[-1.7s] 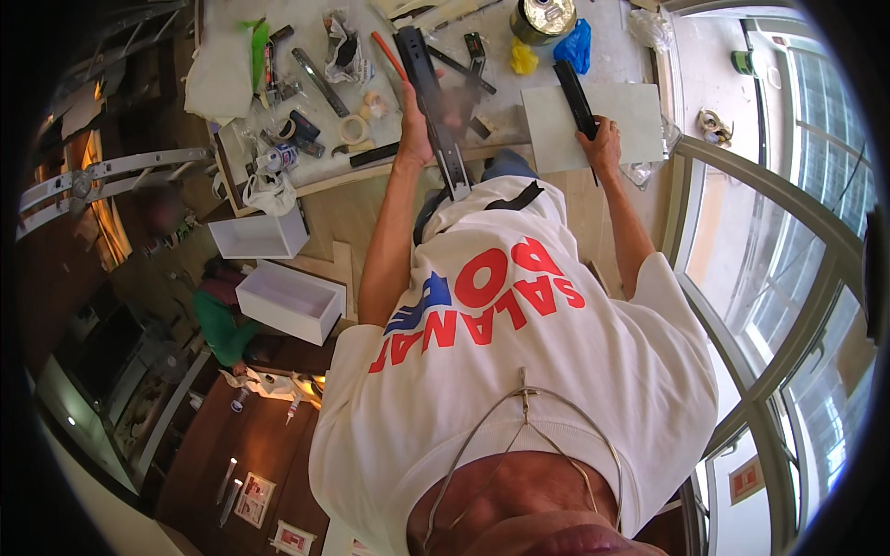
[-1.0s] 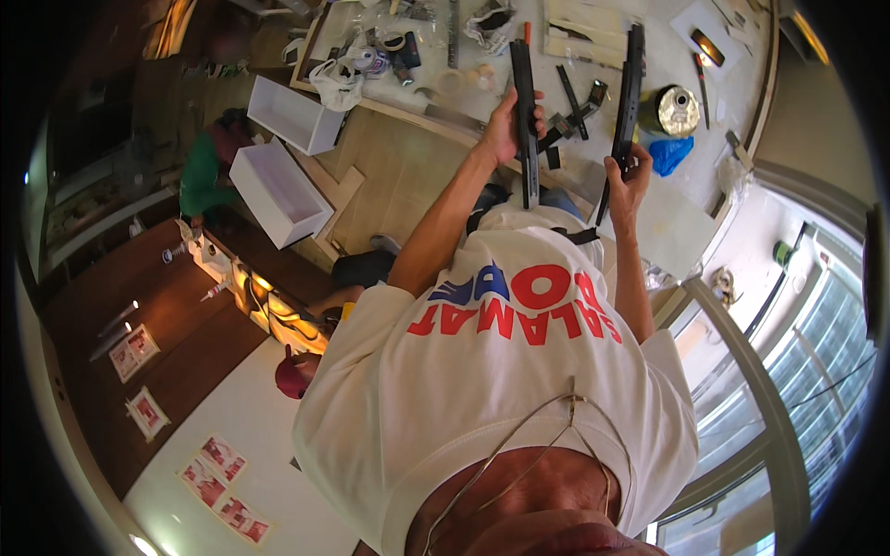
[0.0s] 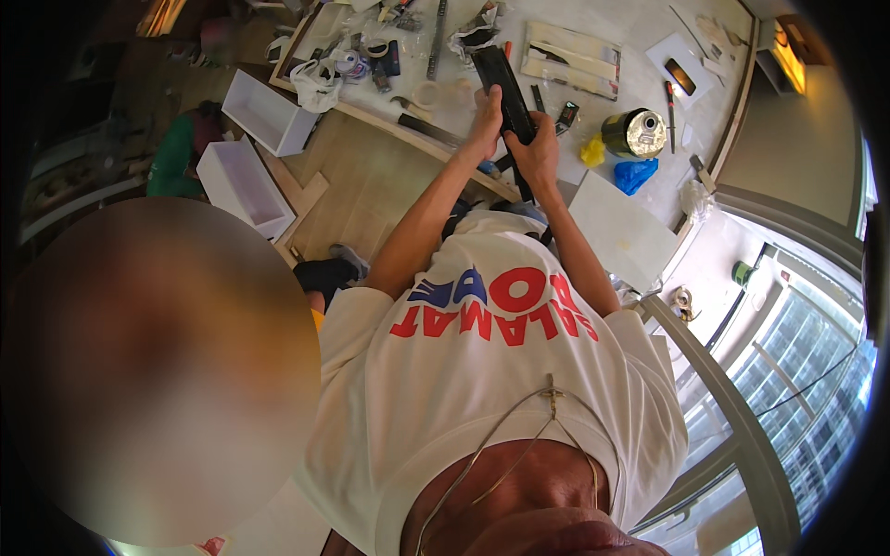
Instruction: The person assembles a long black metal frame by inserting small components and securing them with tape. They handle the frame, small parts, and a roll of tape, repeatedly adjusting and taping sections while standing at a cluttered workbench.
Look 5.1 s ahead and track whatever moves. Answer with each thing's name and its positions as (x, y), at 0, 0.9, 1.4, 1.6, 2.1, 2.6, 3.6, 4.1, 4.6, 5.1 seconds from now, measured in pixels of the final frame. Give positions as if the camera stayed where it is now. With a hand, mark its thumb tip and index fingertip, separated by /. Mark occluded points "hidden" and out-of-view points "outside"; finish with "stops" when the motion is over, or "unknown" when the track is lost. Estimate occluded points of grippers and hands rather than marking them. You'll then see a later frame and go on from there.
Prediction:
black metal slide rail: (501, 111) (501, 113) (475, 120) (459, 123) (448, 112) (421, 107) (363, 120) (345, 107) (346, 98) (383, 122)
second black metal slide rail: (517, 114) (525, 113) (510, 97) (487, 98) (460, 107) (428, 100) (368, 114) (349, 101) (351, 94) (390, 121)
left hand: (488, 87)/(504, 97) (497, 86)/(497, 84) (462, 90)/(473, 75) (419, 88)/(449, 73) (420, 90)/(465, 81) (400, 79)/(416, 81) (337, 87)/(344, 81) (303, 79)/(321, 84) (346, 67)/(358, 63) (393, 98)/(407, 98)
right hand: (510, 136)/(533, 117) (514, 122)/(523, 117) (515, 98)/(508, 99) (480, 103)/(484, 81) (450, 118)/(456, 89) (453, 158)/(469, 128) (407, 110)/(409, 120) (421, 81)/(398, 96) (382, 42)/(385, 46) (384, 51)/(382, 60)

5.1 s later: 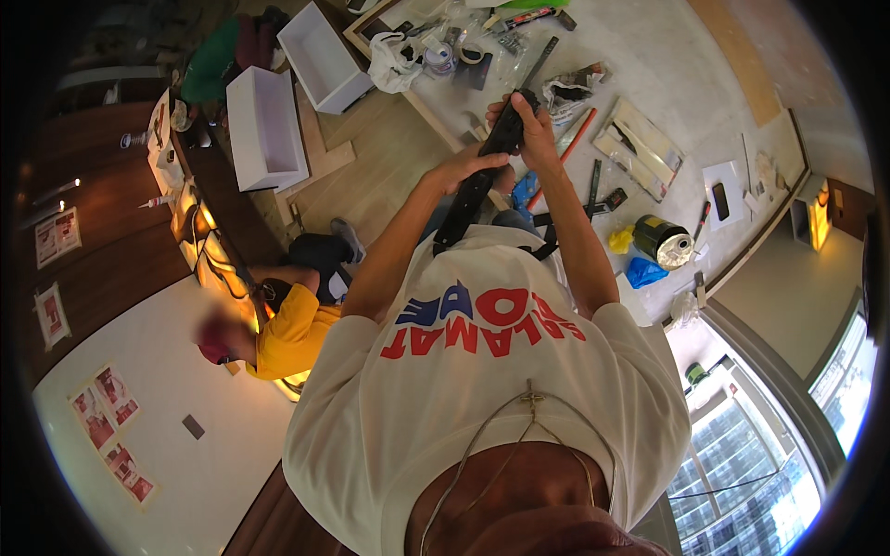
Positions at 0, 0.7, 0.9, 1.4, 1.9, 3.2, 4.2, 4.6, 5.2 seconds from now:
black metal slide rail: (481, 170) (456, 107) (435, 88) (414, 54) (412, 81) (499, 120) (542, 165) (547, 166) (553, 176)
second black metal slide rail: (488, 172) (462, 108) (440, 89) (417, 54) (417, 81) (506, 126) (546, 174) (550, 174) (557, 184)
roll of masking tape: (470, 53) (470, 53) (470, 53) (472, 54) (474, 56) (520, 149) (574, 184) (563, 188) (567, 200)
left hand: (507, 157)/(512, 155) (468, 110)/(468, 107) (436, 98)/(434, 97) (416, 87)/(416, 83) (419, 87)/(418, 86) (506, 151)/(504, 143) (534, 198)/(529, 189) (537, 196)/(536, 188) (544, 206)/(544, 197)
right hand: (516, 98)/(503, 101) (489, 62)/(481, 73) (479, 55)/(479, 61) outside/(431, 8) (466, 63)/(473, 63) (541, 142)/(532, 142) (580, 179)/(585, 181) (579, 183)/(571, 180) (580, 200)/(575, 189)

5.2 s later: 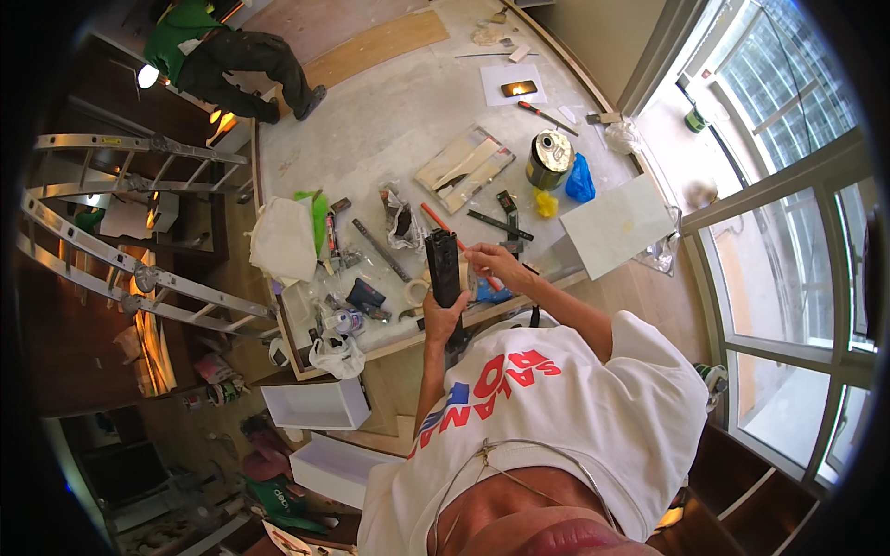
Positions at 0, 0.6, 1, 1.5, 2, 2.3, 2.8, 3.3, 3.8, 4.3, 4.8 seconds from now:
black metal slide rail: (442, 278) (437, 280) (442, 296) (442, 301) (444, 303) (447, 302) (444, 315) (444, 327) (471, 339) (475, 326) (454, 307)
second black metal slide rail: (451, 277) (443, 280) (448, 294) (448, 300) (449, 302) (453, 301) (450, 314) (450, 327) (476, 340) (480, 326) (459, 307)
roll of masking tape: (467, 270) (480, 236) (473, 252) (463, 253) (448, 242) (462, 248) (466, 264) (472, 290) (484, 299) (466, 283) (479, 292)
left hand: (466, 293)/(460, 290) (459, 286)/(452, 286) (457, 286)/(458, 292) (454, 286)/(459, 295) (457, 286)/(462, 290) (457, 288)/(462, 291) (454, 301)/(457, 303) (451, 321)/(460, 329) (479, 352)/(476, 355) (481, 338)/(476, 340) (464, 315)/(463, 322)
right hand: (472, 257)/(464, 257) (480, 215)/(474, 215) (447, 243)/(453, 242) (437, 255)/(446, 246) (433, 258)/(437, 241) (437, 260)/(459, 236) (438, 275)/(459, 253) (463, 293)/(462, 282) (472, 290)/(467, 290) (449, 273)/(448, 268) (472, 280)/(481, 285)

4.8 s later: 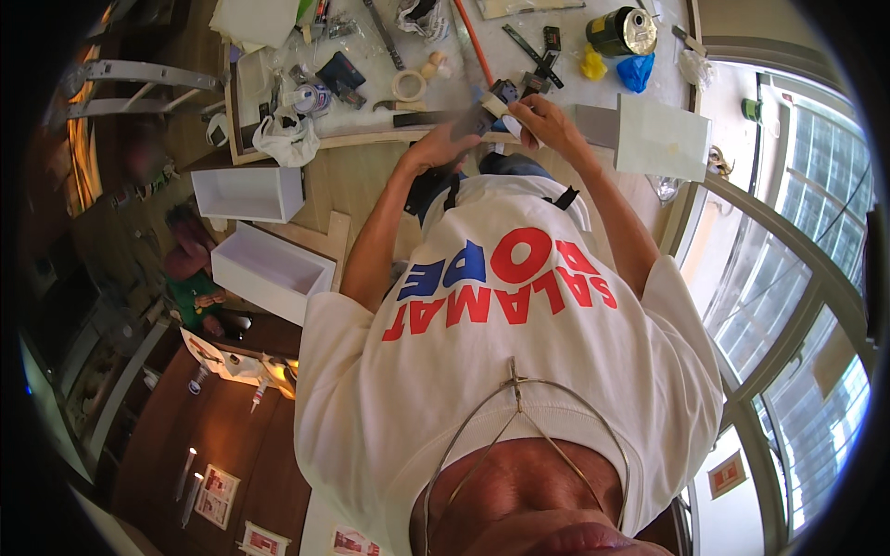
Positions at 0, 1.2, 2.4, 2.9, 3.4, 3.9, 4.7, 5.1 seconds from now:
black metal slide rail: (470, 125) (507, 118) (515, 121) (563, 108) (550, 100) (474, 23) (485, 36) (476, 47)
second black metal slide rail: (476, 128) (512, 121) (524, 124) (573, 110) (557, 103) (486, 22) (496, 37) (484, 46)
roll of masking tape: (513, 124) (554, 115) hidden hidden hidden (598, 62) (545, 108) (575, 82)
left hand: (480, 140)/(472, 146) (513, 156)/(505, 128) (506, 169)/(521, 142) (561, 188)/(576, 158) (554, 162)/(561, 124) (531, 81)/(523, 50) (517, 81)/(502, 73) (515, 77)/(502, 62)
right hand: (514, 108)/(517, 117) (546, 104)/(528, 98) (566, 91)/(540, 83) (594, 47)/(546, 26) (584, 43)/(561, 19) (614, 93)/(607, 20) (571, 105)/(572, 99) (555, 100)/(571, 64)

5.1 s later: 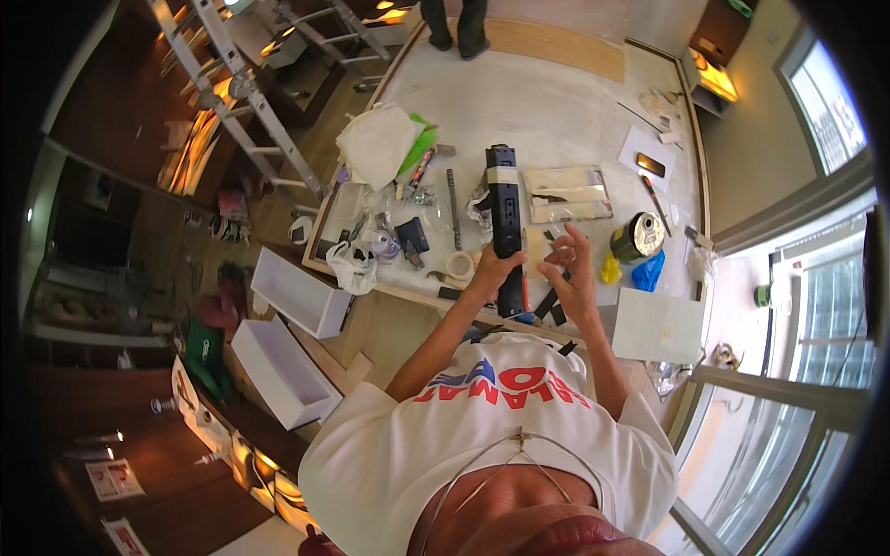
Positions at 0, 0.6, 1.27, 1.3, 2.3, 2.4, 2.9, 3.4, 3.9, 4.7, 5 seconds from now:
black metal slide rail: (506, 229) (500, 241) (495, 269) (495, 270) (496, 190) (500, 190) (485, 191) (519, 259) (502, 302) (404, 241) (408, 280)
second black metal slide rail: (512, 229) (506, 241) (501, 270) (501, 270) (501, 188) (506, 187) (490, 189) (523, 257) (505, 298) (408, 242) (412, 280)
roll of masking tape: (559, 252) (530, 268) (532, 283) (532, 283) (553, 254) (551, 243) (537, 228) hidden hidden (482, 263) (485, 288)
left hand: (527, 254)/(523, 244) (521, 268)/(518, 257) (508, 289)/(508, 279) (509, 288)/(509, 279) (533, 230)/(522, 200) (543, 228)/(526, 196) (544, 238)/(528, 206) (516, 269)/(518, 241) (526, 313)/(536, 305) (415, 180)/(420, 197) (405, 228)/(417, 250)
right hand: (544, 264)/(558, 238) (538, 271)/(536, 250) (539, 271)/(533, 268) (541, 271)/(535, 268) (567, 245)/(564, 243) (562, 236)/(560, 234) (546, 223)/(538, 223) (555, 242)/(556, 239) (537, 265)/(538, 259) (492, 243)/(493, 246) (494, 268)/(496, 271)

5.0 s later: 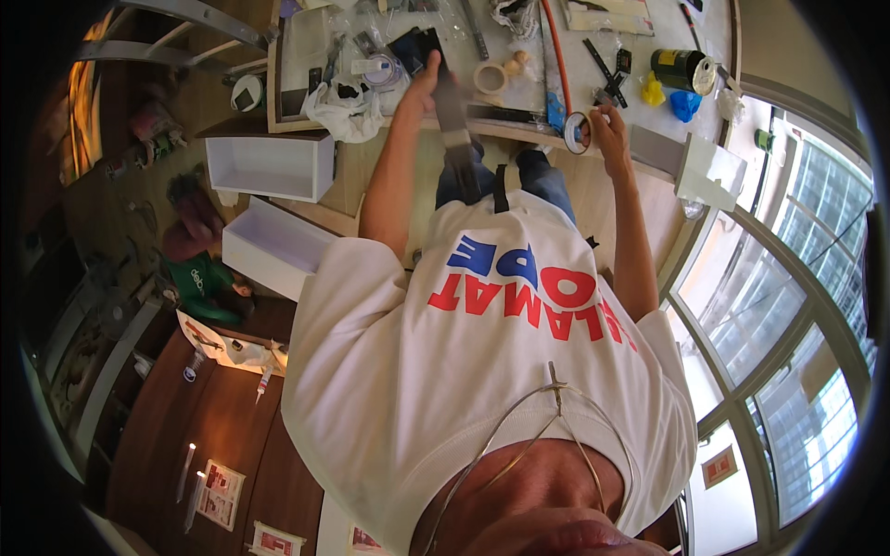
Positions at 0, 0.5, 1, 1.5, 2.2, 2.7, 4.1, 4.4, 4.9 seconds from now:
black metal slide rail: (451, 114) (498, 119) (514, 134) (518, 125) (508, 128) (464, 144) (470, 127) (500, 108) (489, 119)
second black metal slide rail: (456, 113) (504, 120) (518, 137) (522, 128) (513, 130) (468, 148) (473, 132) (502, 112) (493, 124)
roll of masking tape: (578, 132) (545, 118) (563, 124) (565, 123) (554, 129) (512, 132) hidden (546, 127) (552, 120)
left hand: (436, 48)/(453, 73) (516, 84)/(516, 98) (549, 100)/(541, 116) (548, 89)/(539, 112) (547, 101)/(527, 125) (522, 147)/(498, 151) (518, 126)/(518, 119) (535, 111)/(526, 106) (525, 81)/(511, 122)
right hand: (592, 111)/(589, 112) (547, 96)/(546, 98) (551, 97)/(556, 99) (561, 106)/(571, 107) (573, 109)/(539, 126) (505, 117)/(494, 125) (523, 135)/(522, 119) (540, 115)/(544, 112) (546, 103)/(534, 100)

